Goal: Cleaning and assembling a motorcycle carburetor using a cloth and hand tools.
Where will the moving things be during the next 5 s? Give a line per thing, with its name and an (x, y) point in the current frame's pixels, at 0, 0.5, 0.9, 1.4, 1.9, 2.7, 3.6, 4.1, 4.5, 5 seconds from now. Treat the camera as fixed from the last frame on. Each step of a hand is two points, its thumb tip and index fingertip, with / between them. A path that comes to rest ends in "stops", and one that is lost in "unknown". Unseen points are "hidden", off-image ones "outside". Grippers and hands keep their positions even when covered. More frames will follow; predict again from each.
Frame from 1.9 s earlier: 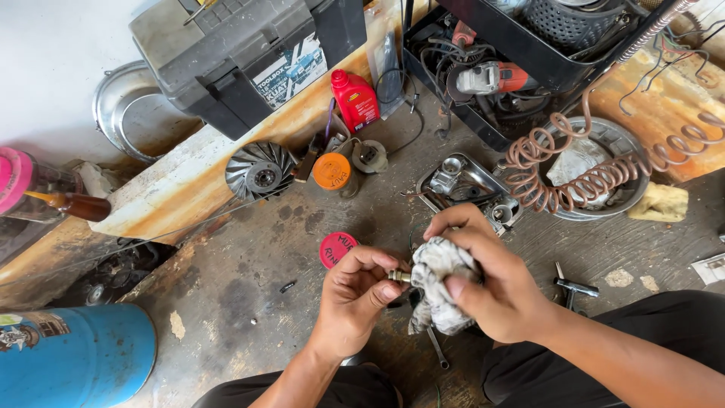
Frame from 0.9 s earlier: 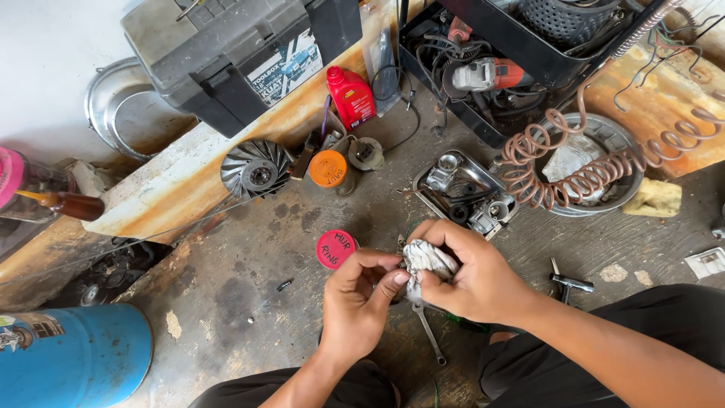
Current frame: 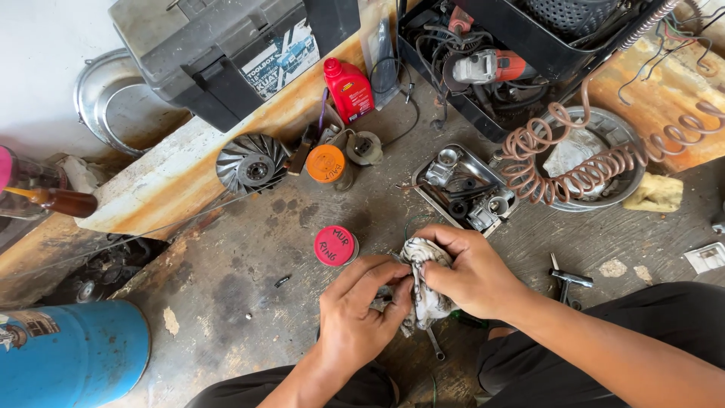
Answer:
dirty white and teal cloth rag: (427, 281) (425, 278) (434, 289) (436, 280) (429, 266) (423, 269) (434, 276) (431, 283) (435, 283) (444, 283)
small brass carburetor fitting: hidden hidden (409, 264) (403, 262) (405, 266) hidden (411, 267) (406, 271) (406, 275) (393, 262)
left hand: (406, 283)/(401, 268) (402, 282)/(399, 265) (403, 282)/(396, 263) (396, 281)/(390, 260) (403, 281)/(395, 262) (404, 275)/(401, 277) (406, 280)/(380, 255) (399, 283)/(402, 261) (407, 287)/(408, 264) (392, 277)/(394, 252)
right hand: (428, 273)/(407, 256) (426, 273)/(407, 252) (440, 257)/(413, 238) (439, 267)/(418, 249) (421, 278)/(412, 248) (421, 271)/(410, 254) (439, 245)/(420, 233) (420, 283)/(417, 264) (421, 283)/(420, 264) (437, 271)/(439, 236)

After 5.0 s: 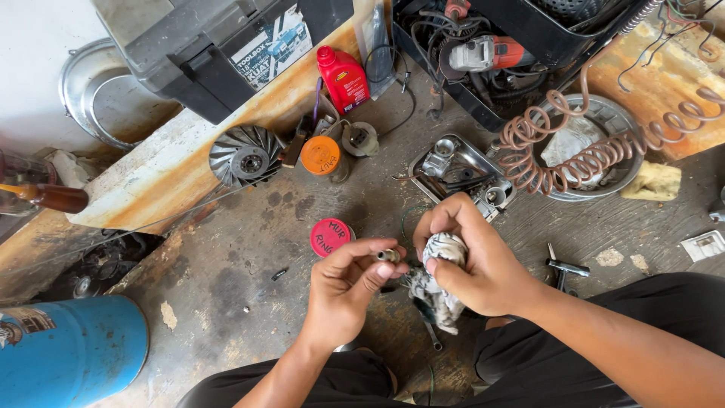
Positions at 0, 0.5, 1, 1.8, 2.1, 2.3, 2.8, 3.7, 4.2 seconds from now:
dirty white and teal cloth rag: (442, 278) (437, 268) (437, 264) (439, 264) (439, 277) (442, 277) (438, 260) (428, 269) (412, 259)
small brass carburetor fitting: (390, 256) (389, 252) (396, 259) (394, 267) (395, 270) (392, 271) (383, 249) (365, 239) (379, 242)
left hand: (389, 271)/(391, 246) (391, 268)/(386, 245) (395, 275)/(392, 253) (393, 284)/(390, 250) (396, 286)/(398, 259) (393, 287)/(394, 264) (386, 267)/(382, 241) (370, 254)/(363, 233) (385, 259)/(376, 234)
right hand: (435, 266)/(437, 230) (407, 275)/(408, 256) (413, 275)/(408, 255) (428, 273)/(426, 237) (427, 282)/(425, 246) (428, 281)/(430, 252) (452, 230)/(463, 211) (451, 246)/(430, 224) (397, 294)/(398, 238)

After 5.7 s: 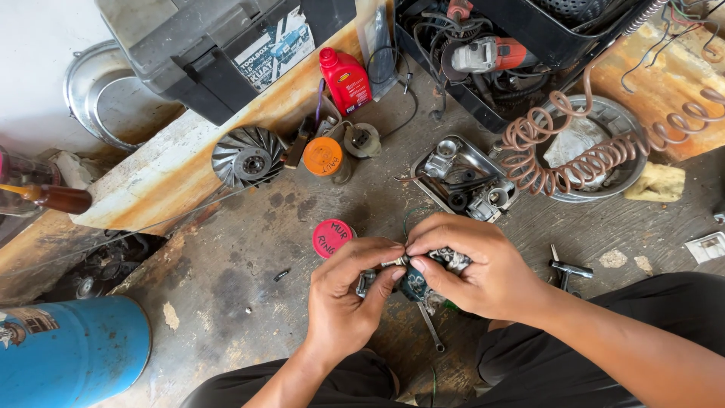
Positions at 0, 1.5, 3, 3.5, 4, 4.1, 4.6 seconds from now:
left hand: (402, 275)/(402, 254) (399, 271)/(398, 248) (401, 270)/(404, 253) (397, 269)/(394, 258) (390, 263)/(397, 262) stops
right hand: (416, 267)/(412, 257) (415, 269)/(412, 250) (423, 269)/(426, 237) (432, 273)/(424, 258) (440, 270)/(433, 263) (437, 270)/(431, 269) (422, 267)/(432, 257)

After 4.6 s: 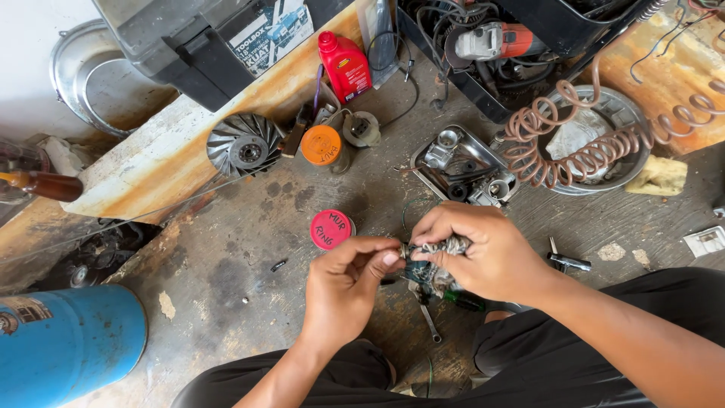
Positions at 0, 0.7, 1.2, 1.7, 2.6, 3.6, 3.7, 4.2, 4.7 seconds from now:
dirty white and teal cloth rag: (435, 261) (436, 268) (436, 263) (435, 269) (437, 275) (435, 275) (432, 273) (426, 290) (428, 297)
small brass carburetor fitting: (403, 250) (407, 256) (402, 250) (403, 268) (407, 274) (410, 259) (408, 257) (405, 261) (396, 270)
left hand: (391, 259)/(395, 246) (394, 261)/(400, 260) (397, 260)/(404, 260) (392, 276)/(396, 264) (398, 283)/(401, 274) (411, 271)/(406, 275) (408, 268)/(400, 268) (405, 276)/(391, 272) (397, 286)/(386, 263)
right hand: (424, 261)/(435, 250) (424, 256)/(431, 245) (425, 260)/(415, 246) (423, 271)/(425, 261) (435, 278)/(436, 269) (423, 262)/(421, 258) (420, 258)/(422, 256) (420, 253)/(412, 259) (430, 279)/(423, 275)

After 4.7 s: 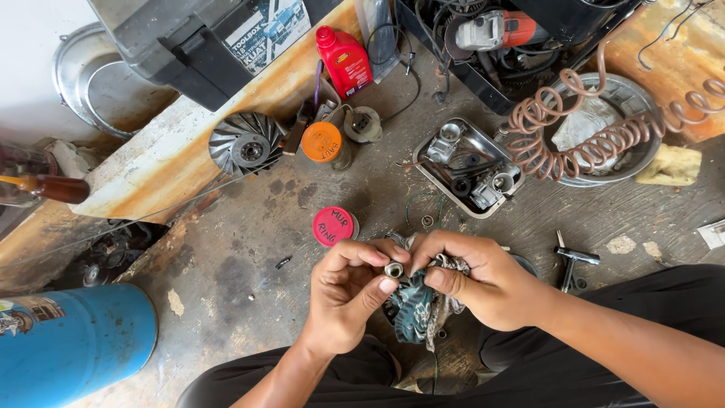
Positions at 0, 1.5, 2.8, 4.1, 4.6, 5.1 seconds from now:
dirty white and teal cloth rag: (426, 297) (436, 274) (437, 283) stops
small brass carburetor fitting: (393, 270) (398, 263) (403, 259) stops
left hand: (395, 285)/(383, 263) (401, 278)/(394, 261) (400, 270)/(408, 244) (402, 265)/(406, 245) (399, 269)/(410, 249) (403, 278)/(400, 240)
right hand: (427, 279)/(421, 274) (418, 273)/(413, 260) (419, 276)/(419, 267) (417, 275)/(415, 264) (417, 277)/(416, 263) (418, 280)/(420, 268)

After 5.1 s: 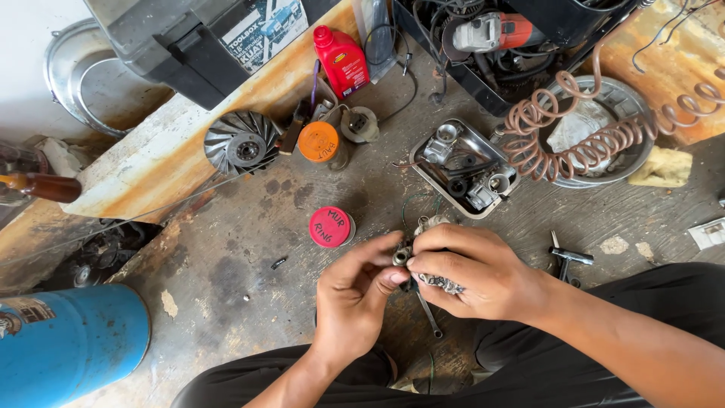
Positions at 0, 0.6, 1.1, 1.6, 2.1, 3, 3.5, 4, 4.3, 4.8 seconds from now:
dirty white and teal cloth rag: (437, 279) (435, 283) (434, 273) (435, 276) (448, 241) (440, 264) (440, 266) (441, 264) (446, 257) (444, 238)
small brass carburetor fitting: (401, 257) (399, 260) (400, 250) (400, 254) (398, 260) (404, 261) (405, 259) (407, 260) (406, 266) (386, 246)
left hand: (402, 275)/(398, 238) (395, 267)/(405, 255) (403, 263)/(408, 242) (395, 262)/(411, 248) (398, 269)/(408, 244) (400, 278)/(401, 255) (401, 275)/(398, 251) (401, 270)/(399, 256) (405, 274)/(403, 261) (380, 253)/(383, 237)
right hand: (416, 277)/(418, 265) (415, 278)/(415, 267) (417, 267)/(415, 258) (414, 270)/(424, 263) (438, 237)/(437, 226) (427, 267)/(420, 257) (428, 263)/(421, 252) (427, 262)/(424, 249) (436, 266)/(429, 251) (439, 223)/(429, 210)

